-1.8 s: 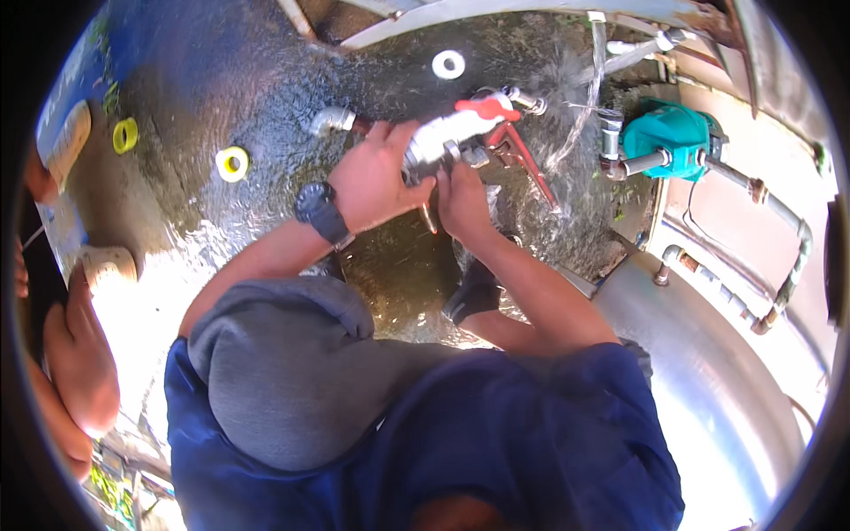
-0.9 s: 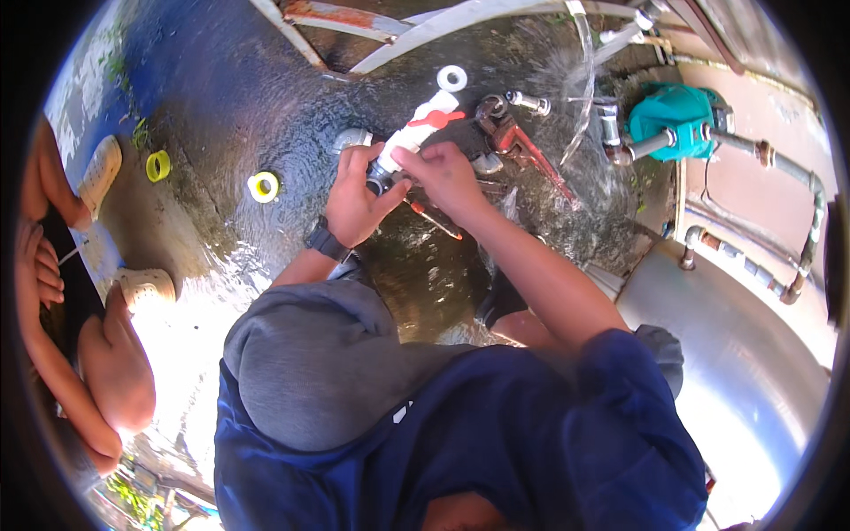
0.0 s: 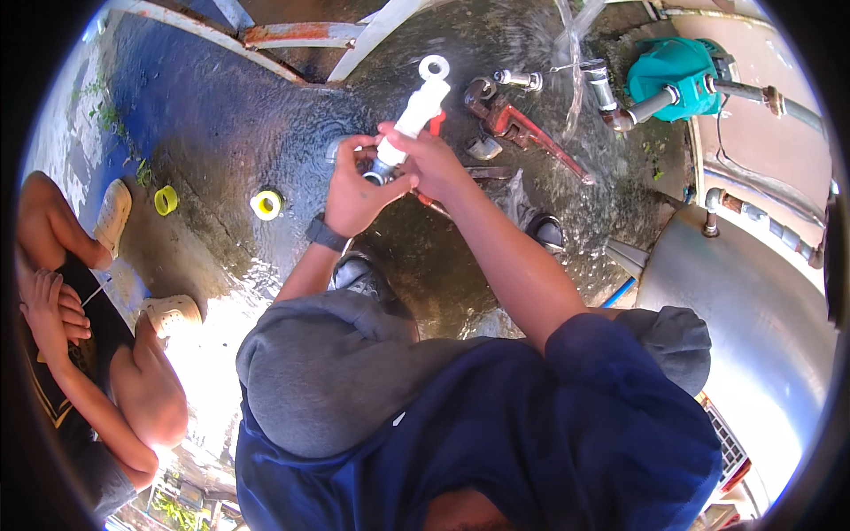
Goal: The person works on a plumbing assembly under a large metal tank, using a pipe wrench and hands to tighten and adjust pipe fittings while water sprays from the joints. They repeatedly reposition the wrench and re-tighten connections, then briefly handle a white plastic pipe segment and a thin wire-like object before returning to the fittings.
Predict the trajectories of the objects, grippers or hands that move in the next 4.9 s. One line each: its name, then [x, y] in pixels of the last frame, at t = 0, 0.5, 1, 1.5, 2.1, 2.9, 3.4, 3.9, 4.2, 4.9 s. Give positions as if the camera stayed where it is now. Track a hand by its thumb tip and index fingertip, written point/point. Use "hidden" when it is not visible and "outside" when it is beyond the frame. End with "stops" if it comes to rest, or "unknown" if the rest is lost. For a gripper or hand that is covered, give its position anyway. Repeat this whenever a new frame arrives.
white plastic ball valve with red handle: [416, 115] [344, 92] [409, 116] [398, 101] [411, 108] [411, 108] [411, 108] hidden hidden hidden
galvanized metal tee fitting: [379, 171] [308, 178] [333, 208] [385, 111] outside outside outside outside outside outside
left hand: [413, 183]/[369, 141] [336, 173]/[311, 148] [312, 174]/[348, 180] [387, 133]/[383, 82] outside outside outside outside outside outside
right hand: [388, 135]/[382, 132] [314, 128]/[322, 117] [384, 132]/[376, 116] [434, 139]/[442, 135] outside outside outside outside outside outside

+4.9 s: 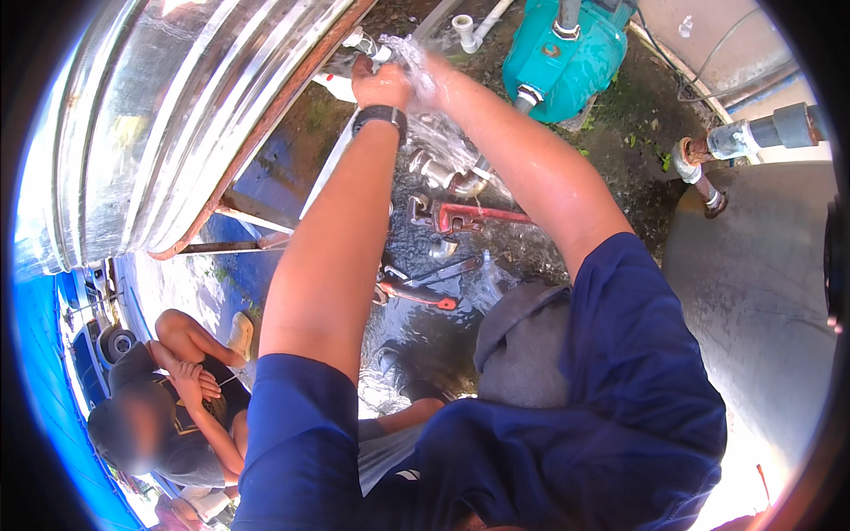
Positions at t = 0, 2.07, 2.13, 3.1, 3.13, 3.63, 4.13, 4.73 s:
left hand: [389, 63]/[384, 62] [412, 63]/[387, 60] [409, 65]/[386, 60] [405, 45]/[368, 68] [405, 45]/[368, 68] [405, 51]/[395, 68] [407, 43]/[373, 65] [394, 74]/[396, 62]
right hand: [399, 46]/[390, 54] [399, 48]/[395, 54] [400, 50]/[396, 58] [412, 50]/[403, 58] [410, 51]/[402, 58] [405, 51]/[396, 60] [403, 46]/[399, 61] [394, 59]/[408, 65]

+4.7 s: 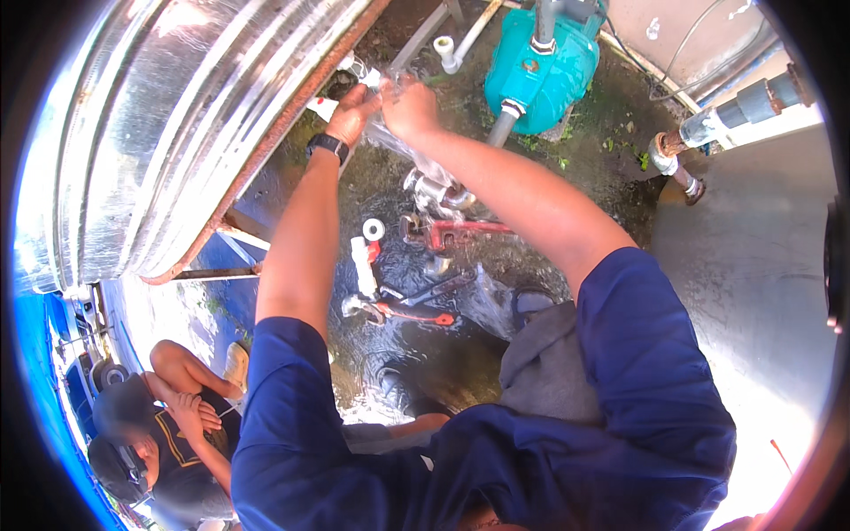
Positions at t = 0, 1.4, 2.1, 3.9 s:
adjustable wrench with black and orange handle: [408, 313] [408, 313] [418, 313] [300, 232]
dark steel wrench: [436, 289] [436, 289] [436, 289] [433, 259]
left hand: [381, 97]/[382, 85] [396, 75]/[367, 88] [395, 294]/[403, 304] [347, 194]/[355, 209]
right hand: [382, 82]/[395, 87] [391, 57]/[405, 71] [422, 54]/[428, 49] [442, 273]/[427, 261]

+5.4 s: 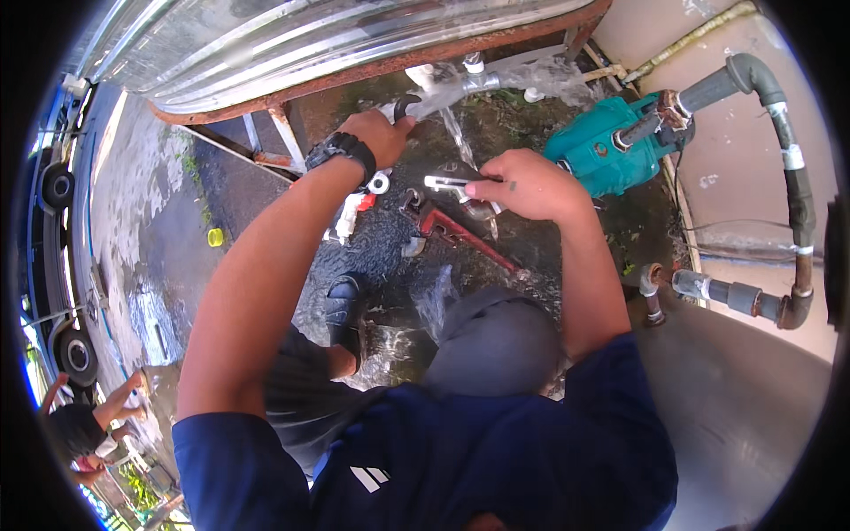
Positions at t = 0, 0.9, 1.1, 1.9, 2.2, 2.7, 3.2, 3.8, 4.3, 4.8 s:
adjustable wrench with black and orange handle: [394, 117] [442, 69] [451, 63] [455, 67] [460, 66] hidden hidden [454, 67] [449, 65] [436, 76]
dark steel wrench: [467, 187] [472, 169] [462, 168] [428, 139] [429, 141] [427, 124] [422, 122] [478, 133] [526, 155] [516, 128]
left hand: [414, 115]/[381, 139] [456, 77]/[434, 63] [468, 75]/[441, 54] [468, 63]/[421, 64] [464, 62]/[412, 63] [457, 70]/[416, 74] [459, 71]/[414, 80] [465, 73]/[429, 74] [465, 74]/[432, 73] [447, 87]/[423, 77]
right hand: [472, 189]/[492, 192] [497, 117]/[470, 135] [491, 117]/[463, 131] [462, 106]/[435, 112] [461, 105]/[434, 110] [441, 109]/[423, 112] [449, 108]/[427, 110] [490, 98]/[478, 105] [497, 136]/[503, 143] [517, 156]/[519, 151]

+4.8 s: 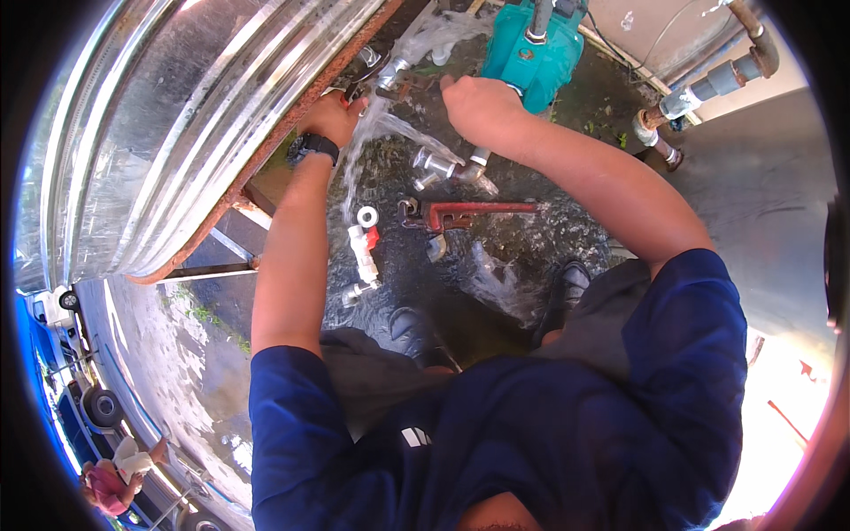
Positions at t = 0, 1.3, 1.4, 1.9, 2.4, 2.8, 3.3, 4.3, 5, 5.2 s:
adjustable wrench with black and orange handle: [351, 93] [353, 142] [354, 145] [353, 143] [346, 147] [344, 146] hidden hidden hidden hidden
dark steel wrench: [445, 88] [438, 99] [436, 108] [427, 120] [453, 108] [452, 101] [422, 96] [441, 77] stops
left hand: [367, 99]/[341, 105] [369, 67]/[341, 70] [373, 70]/[353, 81] [371, 64]/[355, 64] [374, 64]/[360, 59] [372, 65]/[360, 64] [368, 62]/[353, 61] [368, 68]/[342, 80] [364, 69]/[342, 84] [365, 69]/[344, 87]
right hand: [463, 109]/[462, 104] [462, 113]/[462, 110] [461, 120]/[462, 116] [454, 132]/[454, 121] [470, 121]/[472, 108] [461, 115]/[472, 106] [445, 115]/[452, 113] [464, 85]/[484, 81] [467, 77]/[479, 72] [468, 77]/[480, 68]

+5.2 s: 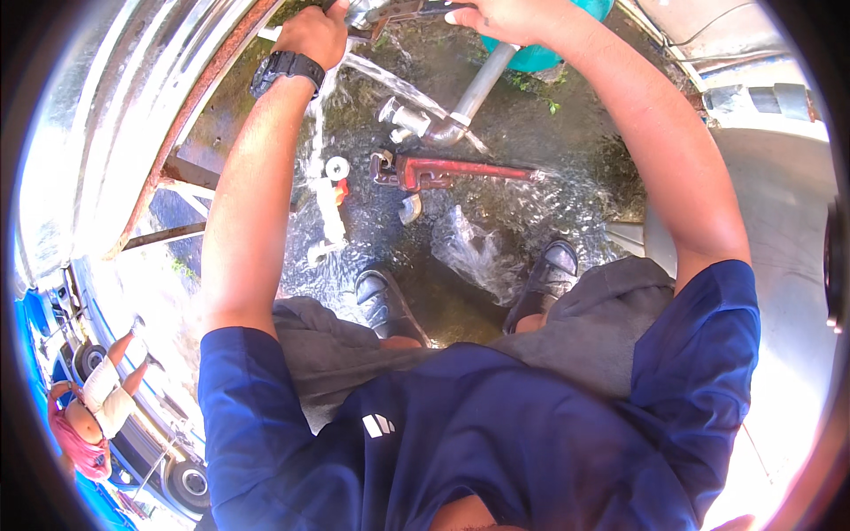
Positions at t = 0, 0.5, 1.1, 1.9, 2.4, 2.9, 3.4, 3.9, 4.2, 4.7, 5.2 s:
adjustable wrench with black and orange handle: hidden hidden [339, 5] [321, 62] [316, 61] [315, 61] [314, 60] [338, 8] stops
dark steel wrench: [432, 12] outside outside [365, 105] [350, 67] [345, 82] [350, 88] [345, 90] [342, 91] [394, 66] outside
left hand: [337, 6]/[315, 26] [350, 5]/[319, 19] [349, 12]/[325, 23] [338, 28]/[335, 16] [342, 30]/[328, 15] [334, 34]/[324, 13] [345, 29]/[323, 12] [341, 13]/[321, 19] [339, 8]/[322, 24] [340, 11]/[325, 25] [341, 27]/[321, 25]
right hand: [460, 17]/[477, 8] [469, 5]/outside [451, 5]/outside [352, 86]/[349, 92] [336, 61]/[342, 55] [335, 61]/[340, 60] [344, 62]/[349, 56] [353, 52]/[343, 62] [354, 84]/[323, 99] [400, 64]/[377, 98] outside

